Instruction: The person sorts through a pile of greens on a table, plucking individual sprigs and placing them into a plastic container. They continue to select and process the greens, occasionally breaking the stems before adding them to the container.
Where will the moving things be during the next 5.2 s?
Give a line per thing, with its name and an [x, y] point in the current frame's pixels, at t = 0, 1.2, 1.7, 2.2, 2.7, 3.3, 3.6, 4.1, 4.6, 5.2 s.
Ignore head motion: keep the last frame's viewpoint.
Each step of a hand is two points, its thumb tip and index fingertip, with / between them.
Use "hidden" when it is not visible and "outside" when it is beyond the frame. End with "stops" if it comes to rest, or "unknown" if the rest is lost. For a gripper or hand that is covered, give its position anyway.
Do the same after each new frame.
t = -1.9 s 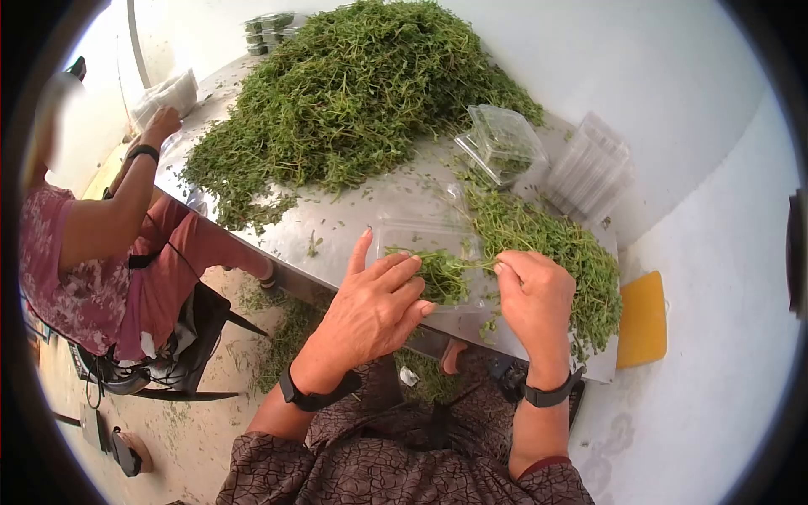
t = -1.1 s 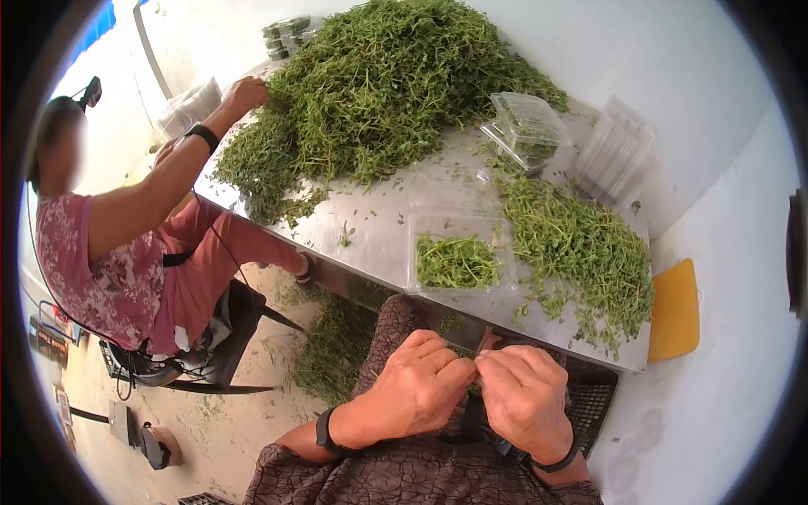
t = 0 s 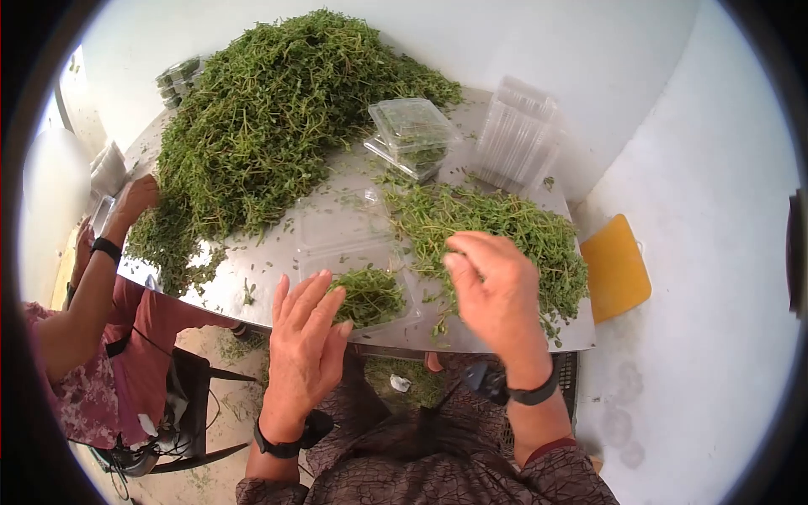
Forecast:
long-stemmed bunch of green sprigs: hidden [549, 230] [556, 224] [474, 279] [410, 356] [400, 395] [405, 406] [404, 407] [417, 409] [376, 339]
left hand: [337, 327]/[338, 291] [340, 339]/[343, 319] [343, 343]/[343, 313] [421, 353]/[408, 277] [429, 370]/[426, 307] [402, 382]/[418, 372] [410, 397]/[424, 386] [407, 400]/[409, 394] [407, 420]/[409, 407] [395, 345]/[399, 336]
right hand: [446, 262]/[452, 242] [556, 233]/[556, 237] [568, 214]/[563, 210] [510, 282]/[504, 270] [424, 367]/[410, 353] [425, 392]/[407, 372] [432, 404]/[413, 383] [434, 407]/[422, 394] [428, 420]/[429, 412] [460, 382]/[456, 381]

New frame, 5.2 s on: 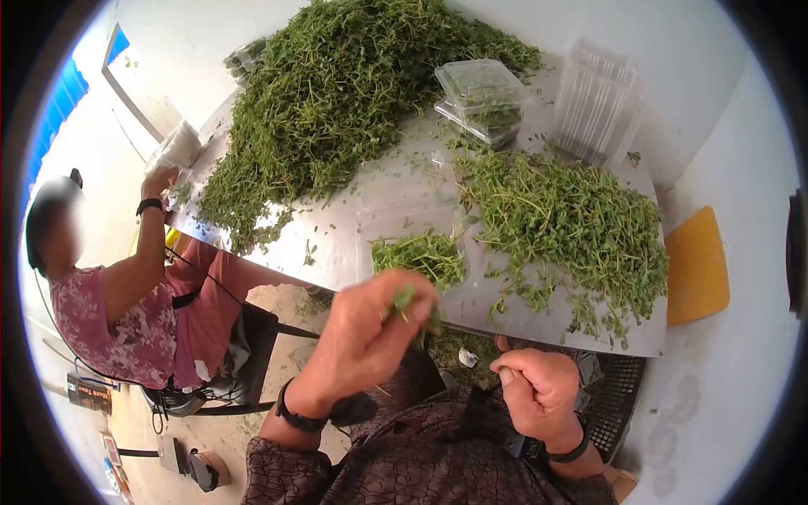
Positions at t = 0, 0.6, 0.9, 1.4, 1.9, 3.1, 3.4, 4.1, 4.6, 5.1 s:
long-stemmed bunch of green sprigs: [412, 311] [428, 243] [423, 239] hidden hidden hidden hidden hidden hidden hidden
left hand: [431, 320]/[437, 310] [398, 285]/[420, 237] [409, 297]/[421, 273] [405, 308]/[411, 273] [428, 316]/[427, 280] [422, 313]/[416, 275] [411, 311]/[407, 274] [385, 303]/[386, 267] [419, 291]/[420, 256] [389, 294]/[389, 259]
right hand: [503, 372]/[497, 370] [509, 356]/[504, 345] [511, 332]/[508, 315] [467, 242]/[465, 210] [472, 240]/[473, 232] [436, 255]/[446, 240] [435, 242]/[441, 222] [472, 254]/[472, 225] [458, 278]/[464, 253] [471, 272]/[481, 248]

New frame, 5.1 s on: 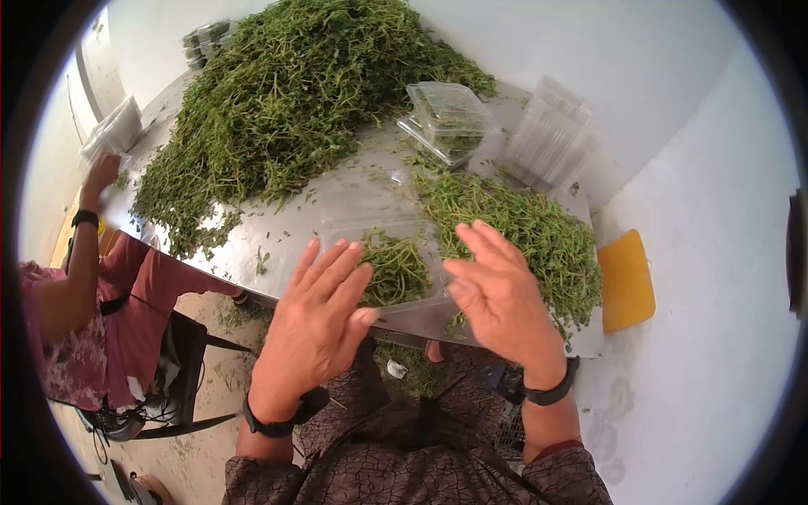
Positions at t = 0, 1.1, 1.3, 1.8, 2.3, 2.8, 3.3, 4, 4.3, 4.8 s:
leafy bunch of green sprigs: hidden hidden hidden hidden hidden hidden [540, 238] [476, 317] [421, 364] [394, 369]
left hand: [368, 308]/[365, 272] [379, 371]/[381, 367] [383, 369]/[384, 366] [382, 370]/[381, 367] [377, 371]/[375, 367] [373, 376]/[372, 372] [366, 381]/[366, 376] [423, 365]/[449, 319] [402, 366]/[429, 320] [389, 351]/[412, 346]
right hand: [447, 287]/[452, 264] [537, 237]/[536, 239] [564, 228]/[559, 223] [570, 221]/[566, 219] [549, 237]/[548, 232] [509, 268]/[512, 231] [541, 240]/[542, 233] [508, 306]/[500, 298] [440, 362]/[442, 350] [412, 374]/[407, 359]

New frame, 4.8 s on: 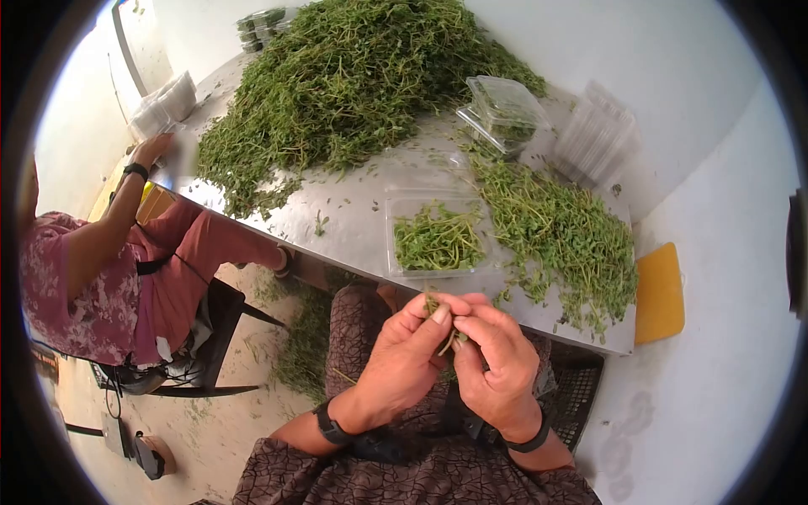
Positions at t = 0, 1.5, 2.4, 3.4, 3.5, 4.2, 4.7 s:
leafy bunch of green sprigs: [446, 328] [438, 228] hidden hidden hidden hidden hidden
thin green sprig: hidden hidden [496, 231] [472, 240] [472, 240] hidden hidden
left hand: [443, 310]/[465, 306] [417, 222]/[433, 211] [455, 291]/[455, 262] [443, 294]/[453, 258] [443, 294]/[453, 258] [466, 295]/[473, 255] [482, 290]/[468, 249]
right hand: [461, 337]/[460, 317] [505, 312]/[507, 300] [521, 228]/[520, 223] [471, 279]/[478, 261] [487, 273]/[490, 252] [510, 261]/[516, 233] [515, 232]/[521, 204]

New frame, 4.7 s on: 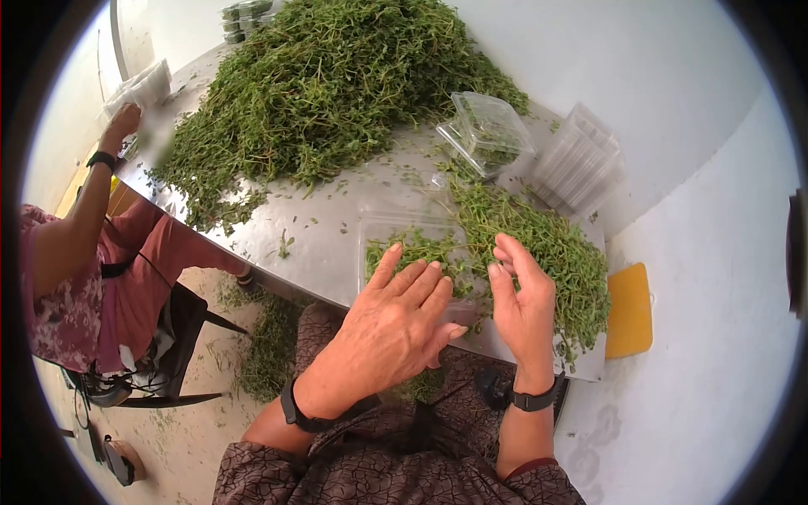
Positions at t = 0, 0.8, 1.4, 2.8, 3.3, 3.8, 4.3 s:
left hand: [456, 328]/[442, 285] [454, 323]/[437, 286] [373, 324]/[383, 287] [444, 318]/[443, 285] [470, 307]/[460, 274] [474, 291]/[461, 256] [427, 316]/[427, 274]
right hand: [492, 266]/[500, 237] [478, 253]/[480, 253] [486, 284]/[486, 260] [501, 326]/[509, 321] [503, 330]/[510, 327] [534, 305]/[539, 292] [518, 249]/[522, 242]

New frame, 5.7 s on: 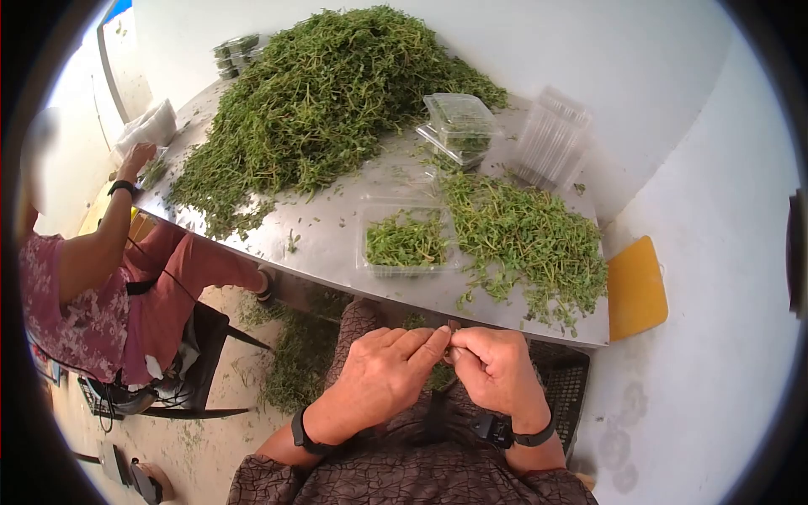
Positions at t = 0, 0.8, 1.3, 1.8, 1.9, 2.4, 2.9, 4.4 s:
leafy green sprig: [448, 343] [426, 385] [435, 333] [392, 219] hidden hidden hidden hidden
left hand: [426, 358]/[444, 331] [402, 387]/[414, 380] [409, 325]/[419, 318] [348, 240]/[364, 209] [336, 240]/[351, 211] [369, 270]/[376, 245] [394, 279]/[403, 260] [368, 297]/[377, 283]
right hand: [456, 350]/[451, 343] [441, 384]/[436, 388] [443, 313]/[425, 317] [424, 212]/[424, 193] [432, 229]/[433, 211] [436, 262]/[437, 250] [414, 278]/[434, 271] [493, 220]/[494, 219]

